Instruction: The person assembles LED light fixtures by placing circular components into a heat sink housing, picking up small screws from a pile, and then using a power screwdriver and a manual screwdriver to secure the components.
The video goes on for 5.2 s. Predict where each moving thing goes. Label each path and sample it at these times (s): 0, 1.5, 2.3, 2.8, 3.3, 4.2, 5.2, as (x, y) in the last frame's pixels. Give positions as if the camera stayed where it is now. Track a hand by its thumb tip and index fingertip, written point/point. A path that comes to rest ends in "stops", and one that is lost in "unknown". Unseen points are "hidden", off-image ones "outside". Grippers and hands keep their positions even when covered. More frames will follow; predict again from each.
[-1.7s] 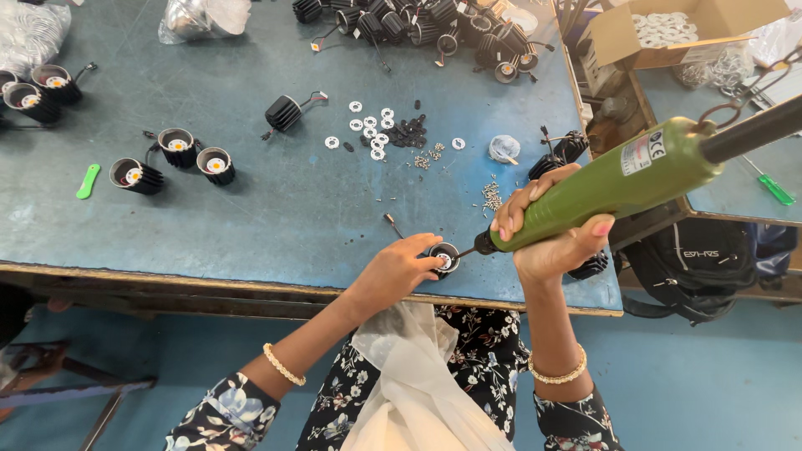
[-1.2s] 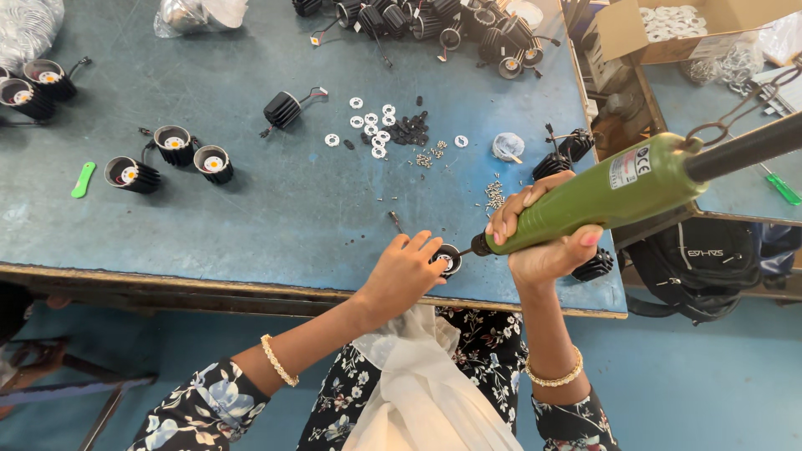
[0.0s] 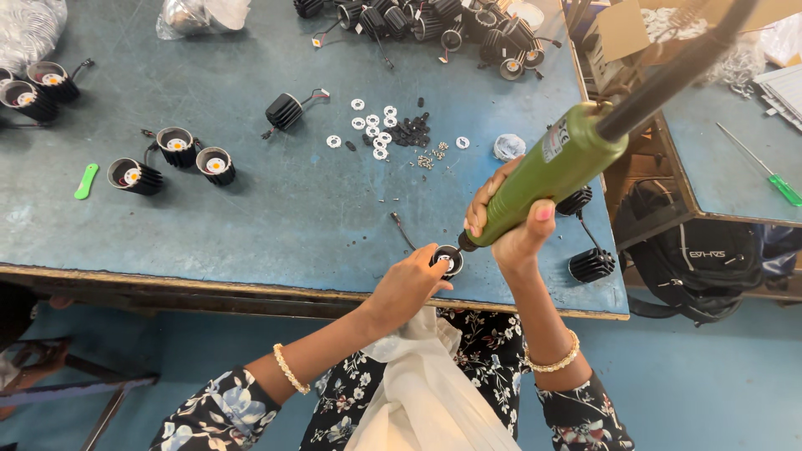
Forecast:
green power screwdriver: (545, 175) (577, 150) (574, 183) (561, 188) (548, 196) (585, 163) (659, 72)
left hand: (451, 286)/(439, 271) (449, 285)/(442, 268) (454, 285)/(446, 249) (453, 283)/(444, 249) (455, 282)/(448, 248) (453, 284)/(445, 248) (454, 289)/(433, 223)
right hand: (552, 213)/(499, 189) (611, 191)/(524, 180) (582, 230)/(511, 198) (555, 230)/(500, 200) (473, 203)/(491, 204) (507, 189)/(525, 179) (448, 282)/(447, 241)

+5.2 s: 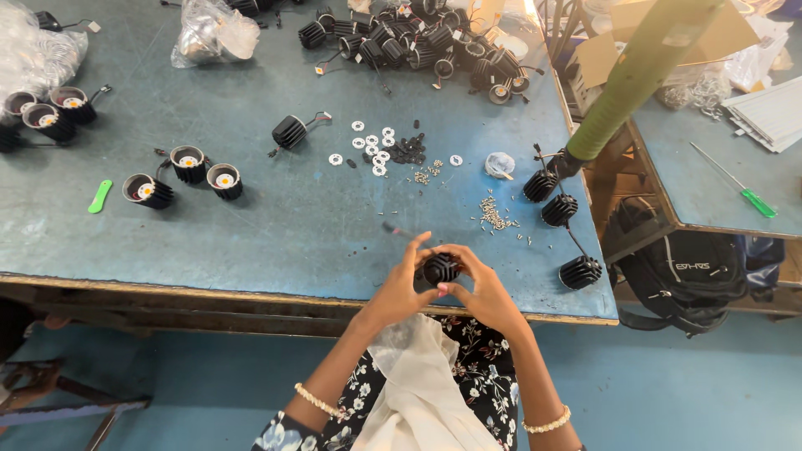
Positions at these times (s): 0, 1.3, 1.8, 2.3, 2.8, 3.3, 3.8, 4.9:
left hand: (448, 294)/(428, 231) (447, 301)/(441, 262) (439, 293)/(440, 257) (430, 288)/(434, 258) (425, 287)/(429, 262) (421, 290)/(436, 270) (421, 290)/(437, 276) (415, 293)/(439, 287)
right hand: (442, 287)/(441, 248) (452, 270)/(450, 265) (451, 274)/(450, 262) (447, 273)/(449, 266) (442, 290)/(445, 284) (434, 301)/(436, 284) (432, 163)/(430, 155) (445, 248)/(448, 242)

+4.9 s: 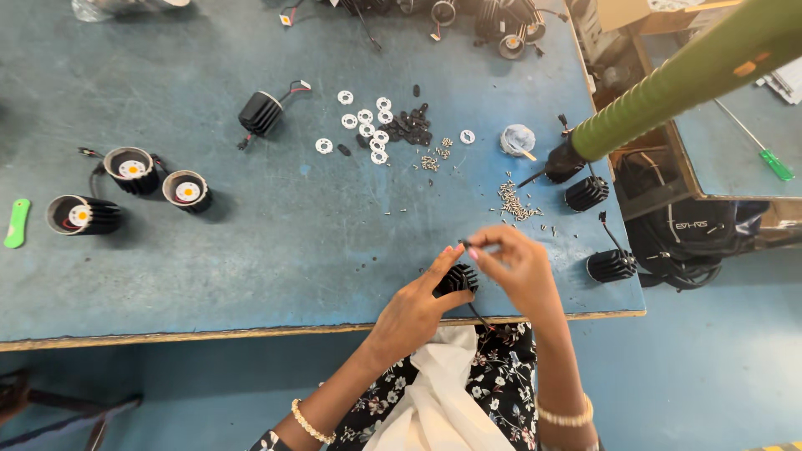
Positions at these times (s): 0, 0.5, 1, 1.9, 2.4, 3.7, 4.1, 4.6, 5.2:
small black cable clamp: (465, 244) (468, 278) hidden hidden hidden hidden hidden hidden hidden
small silver screw: hidden hidden hidden hidden hidden hidden hidden (516, 223) (545, 254)
left hand: (438, 303)/(467, 297) (445, 304)/(464, 300) (453, 301)/(458, 296) (454, 305)/(459, 291) (458, 285)/(466, 273) (455, 276)/(457, 264) stops
right hand: (472, 252)/(473, 243) (469, 290)/(470, 272) (471, 296)/(467, 280) (473, 296)/(470, 285) (473, 302)/(466, 285) (452, 168)/(447, 159) (436, 163)/(439, 160) (525, 229)/(519, 223) (544, 258)/(547, 258)

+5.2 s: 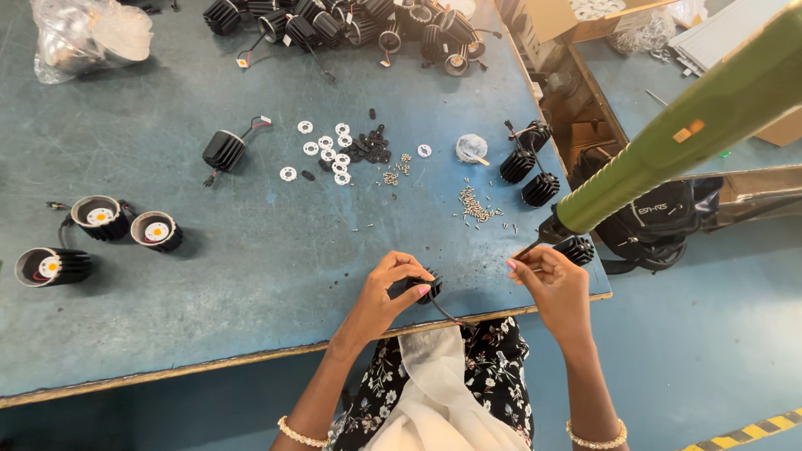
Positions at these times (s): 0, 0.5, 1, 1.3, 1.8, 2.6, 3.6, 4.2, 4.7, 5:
green power screwdriver: (683, 132) (683, 132) (683, 132) (683, 132) (636, 122) (527, 219) (431, 228) (466, 207) (472, 230) (494, 241)
small silver screw: (511, 259) (489, 247) (493, 211) (497, 218) (503, 246) (423, 287) hidden hidden hidden hidden
left hand: (427, 291)/(430, 281) (428, 292)/(431, 280) (426, 291)/(428, 281) (425, 290)/(429, 280) (426, 289)/(429, 279) (424, 289)/(428, 279) (430, 309)/(427, 285) (430, 302)/(428, 285) (426, 291)/(426, 279) (426, 293)/(427, 280)
right hand: (511, 263)/(514, 262) (486, 248)/(492, 250) (492, 209)/(506, 215) (496, 219)/(508, 220) (516, 249)/(527, 173) (599, 242)/(508, 217) (523, 244)/(466, 220) (539, 227)/(477, 212) (539, 238)/(478, 217) (542, 241)/(479, 218)

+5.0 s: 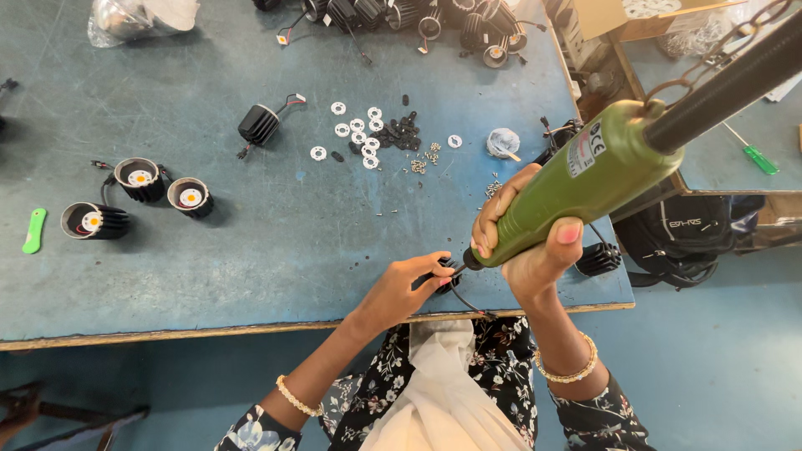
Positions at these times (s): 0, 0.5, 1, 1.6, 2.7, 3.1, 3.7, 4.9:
green power screwdriver: (574, 185) (578, 187) (663, 170) (625, 176) (606, 178) (611, 182) (594, 183) (590, 172)
right hand: (578, 230)/(511, 207) (585, 227)/(511, 207) (692, 232)/(564, 207) (620, 220)/(555, 190) (617, 222)/(536, 208) (631, 236)/(536, 209) (605, 227)/(530, 205) (606, 212)/(531, 195)

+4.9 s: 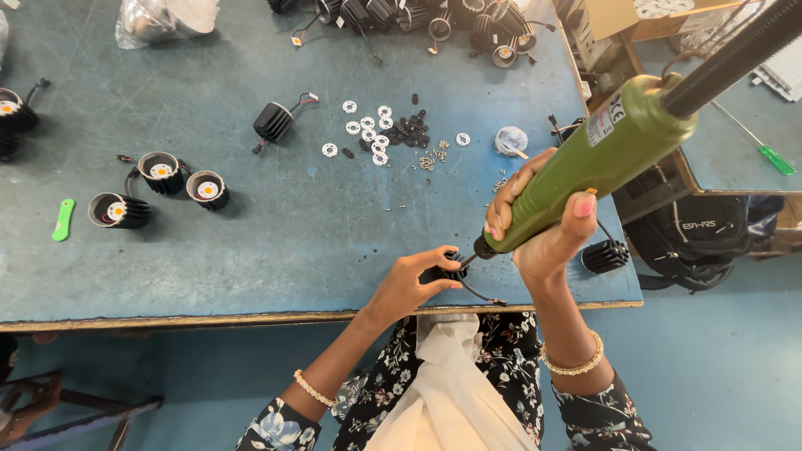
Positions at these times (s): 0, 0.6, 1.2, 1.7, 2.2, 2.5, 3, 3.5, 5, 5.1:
green power screwdriver: (586, 165) (612, 150) (683, 126) (658, 150) (604, 122) (604, 122) (604, 122) (604, 122) (722, 119) (714, 142)
left hand: (457, 288)/(454, 264) (460, 295)/(448, 240) (453, 295)/(447, 238) (456, 294)/(447, 261) (460, 299)/(446, 269) (459, 297)/(446, 268) (459, 297)/(447, 268) (398, 206)/(396, 197) (473, 260)/(474, 237) (472, 263)/(475, 238)
right hand: (597, 202)/(529, 188) (630, 196)/(540, 186) (760, 156)/(630, 162) (662, 189)/(645, 168) (466, 278)/(457, 268) (462, 281)/(460, 271) (462, 286)/(462, 274) (461, 276)/(462, 270) (789, 169)/(621, 168) outside/(617, 188)

